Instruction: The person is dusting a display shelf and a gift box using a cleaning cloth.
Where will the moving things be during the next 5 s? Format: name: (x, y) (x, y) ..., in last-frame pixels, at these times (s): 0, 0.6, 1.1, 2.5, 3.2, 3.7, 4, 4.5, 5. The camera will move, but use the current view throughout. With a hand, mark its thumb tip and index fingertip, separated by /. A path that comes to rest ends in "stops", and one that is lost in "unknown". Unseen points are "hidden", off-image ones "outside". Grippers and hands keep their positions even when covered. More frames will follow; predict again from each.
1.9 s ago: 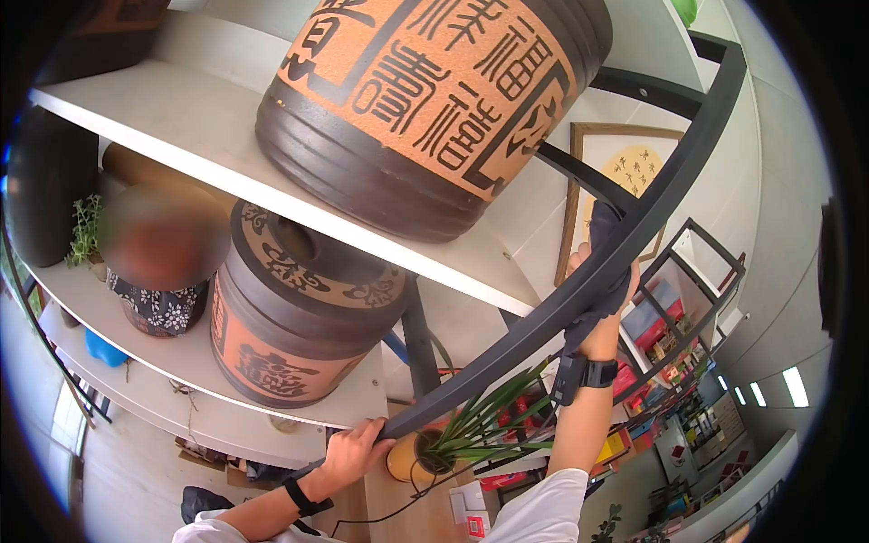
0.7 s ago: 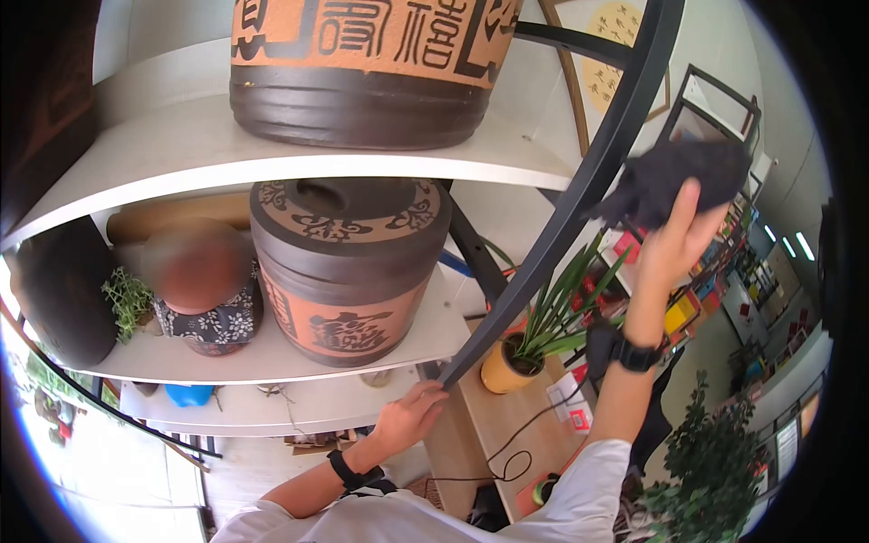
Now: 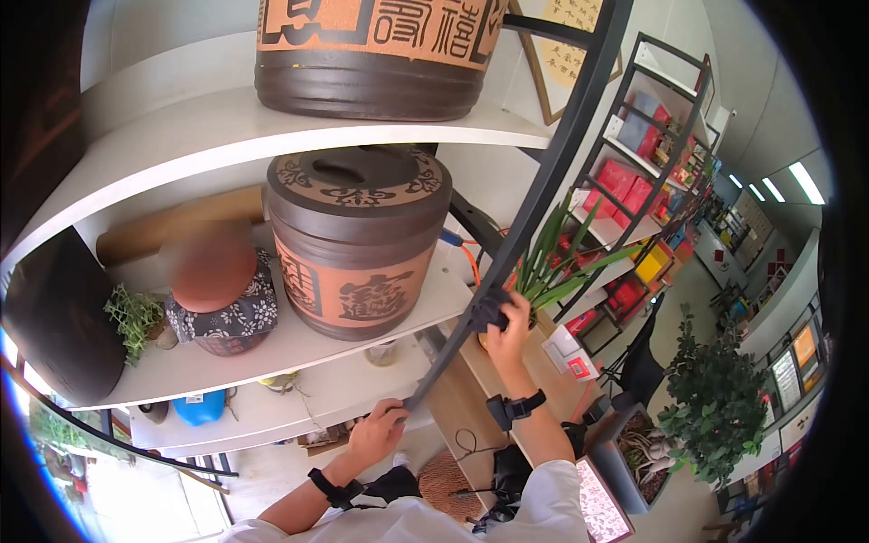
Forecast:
dark cleaning cloth: (490, 310) (573, 131) (469, 278) (453, 325) (422, 361) (416, 361) (402, 351) (396, 341) (419, 369)
left hand: (402, 428)/(406, 417) (408, 433)/(412, 422) (410, 444)/(414, 433) (386, 452)/(385, 450) (367, 466)/(364, 465) (374, 468)/(374, 467) (363, 466)/(363, 465) (354, 459)/(353, 460) (351, 368)/(333, 365)
right hand: (499, 311)/(508, 298) (571, 142)/(593, 121) (481, 295)/(474, 290) (466, 339)/(456, 335) (431, 363)/(429, 362) (419, 363)/(418, 361) (406, 334)/(403, 324) (396, 322)/(396, 315) (422, 363)/(417, 361)

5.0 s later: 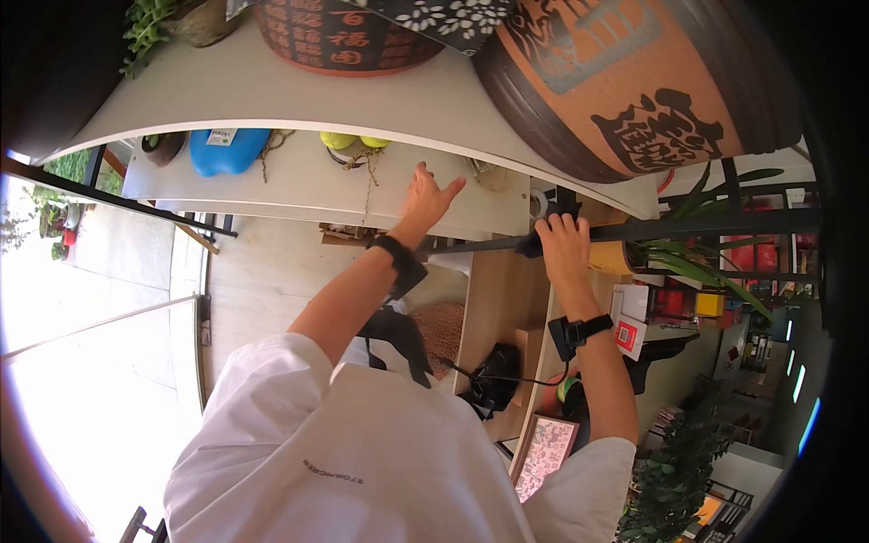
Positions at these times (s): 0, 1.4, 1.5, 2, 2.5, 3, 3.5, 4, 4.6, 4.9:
dark cleaning cloth: (540, 236) (539, 316) (549, 312) (643, 267) (541, 263) (500, 259) (469, 259) (449, 264) (567, 251) (653, 249)
left hand: (454, 180)/(430, 165) (491, 199)/(474, 163) (476, 214)/(465, 178) (369, 278)/(365, 252) (355, 319)/(350, 321) (388, 294)/(385, 295) (513, 258)/(514, 230) (506, 274)/(505, 238) (496, 320)/(524, 291) (497, 317)/(498, 265)
right hand: (549, 233)/(545, 226) (546, 322)/(558, 313) (557, 313)/(573, 308) (641, 248)/(654, 249) (539, 253)/(552, 254) (498, 250)/(507, 256) (468, 254)/(471, 261) (450, 255)/(446, 264) (564, 244)/(573, 255) (640, 237)/(658, 254)

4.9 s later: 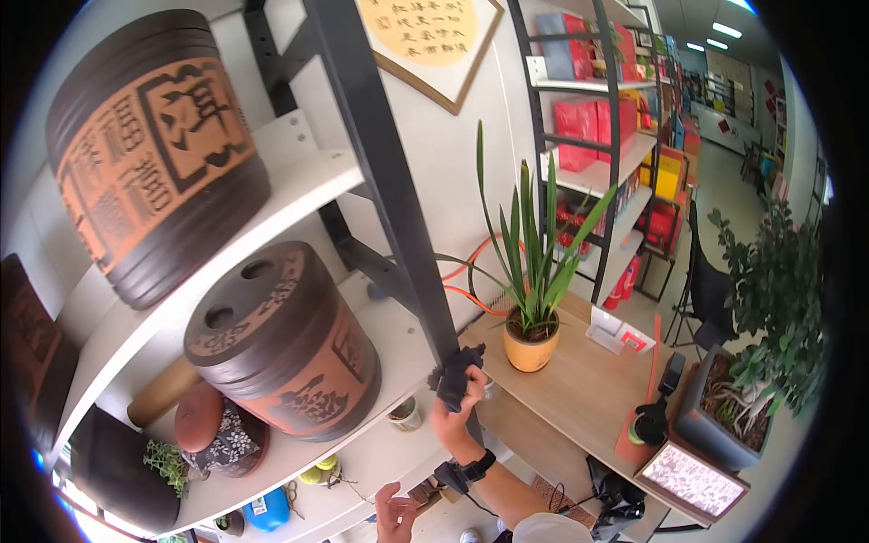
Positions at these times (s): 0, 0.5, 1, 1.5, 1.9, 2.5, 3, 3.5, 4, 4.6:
dark cleaning cloth: (456, 376) (350, 132) (457, 381) (428, 498) (482, 495) (522, 467) (533, 442) (482, 439) (455, 406) (463, 411)
left hand: (414, 509)/(394, 484) (413, 506)/(392, 488) (410, 519)/(416, 514) outside/(416, 539) outside/(435, 542) (459, 464)/(439, 439) (465, 402)/(443, 383) (470, 410)/(445, 395) (460, 414)/(443, 407) (457, 422)/(444, 410)
right hand: (442, 383)/(458, 377) (339, 153)/(370, 98) (452, 383)/(461, 339) (423, 506)/(421, 477) (476, 501)/(477, 483) (530, 459)/(526, 456) (533, 436)/(531, 436) (480, 431)/(482, 428) (454, 409)/(455, 406) (461, 416)/(462, 413)

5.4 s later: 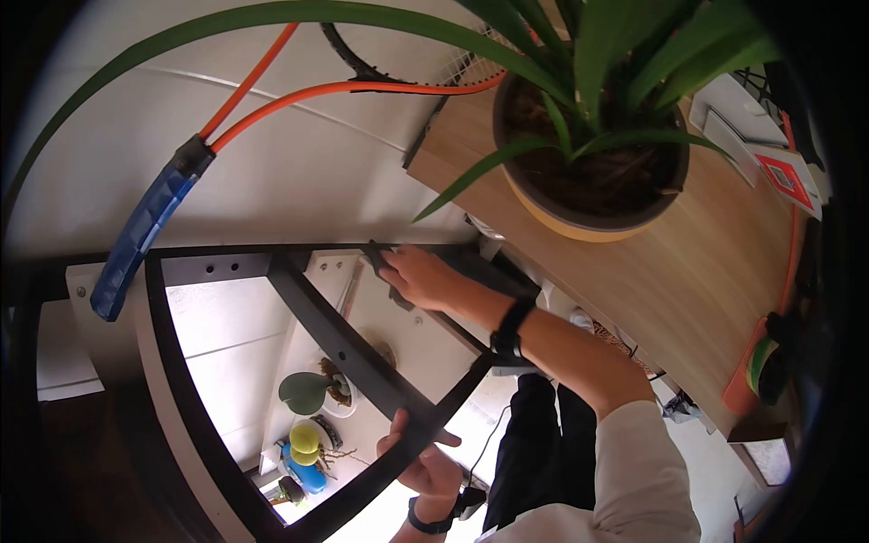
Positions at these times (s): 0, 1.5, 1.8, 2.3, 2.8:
dark cleaning cloth: (388, 271) (299, 288) (273, 239) (389, 379) (158, 467)
left hand: (423, 444)/(392, 427) (428, 446)/(379, 417) (431, 447)/(381, 417) (433, 437)/(395, 417) (439, 431)/(439, 423)
right hand: (385, 276)/(390, 266) (318, 319)/(302, 293) (296, 277)/(293, 260) (431, 424)/(405, 386) (250, 510)/(150, 471)

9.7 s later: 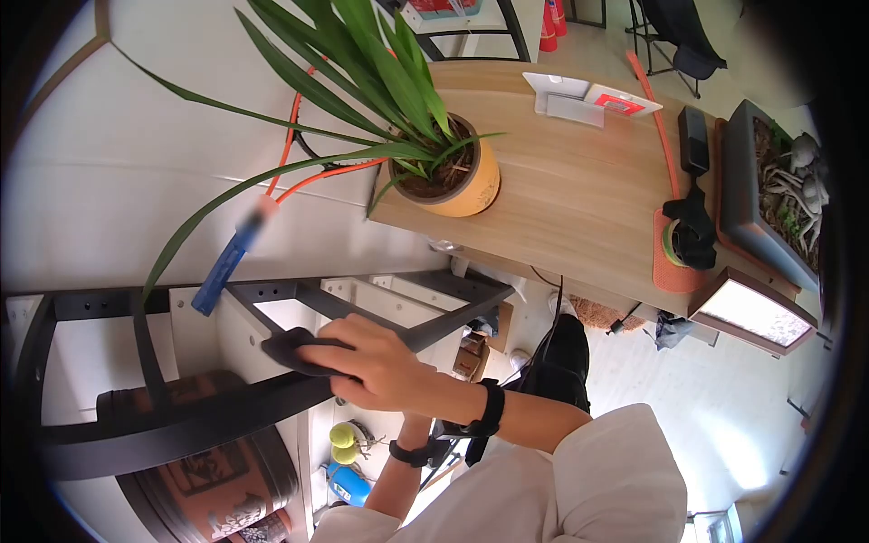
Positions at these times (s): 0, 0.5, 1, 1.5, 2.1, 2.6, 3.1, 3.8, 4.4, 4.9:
dark cleaning cloth: (299, 352) (411, 313) (472, 291) (524, 327) (526, 316) (459, 277) (425, 271) (457, 281) (420, 275) (481, 292)
left hand: (415, 364)/(399, 350) (407, 356)/(378, 343) (412, 356)/(378, 355) (470, 346)/(431, 343) (477, 361)/(446, 352) (496, 359)/(477, 348) (498, 359)/(488, 348) (480, 336)/(466, 329) (482, 330)/(460, 320) (486, 330)/(458, 316)
right hand: (338, 374)/(308, 350) (436, 331)/(421, 313) (484, 297)/(477, 291) (510, 297)/(510, 292) (506, 286)/(506, 282) (467, 274)/(465, 270) (430, 269)/(424, 265) (472, 284)/(461, 282) (428, 275)/(416, 274) (492, 291)/(477, 291)

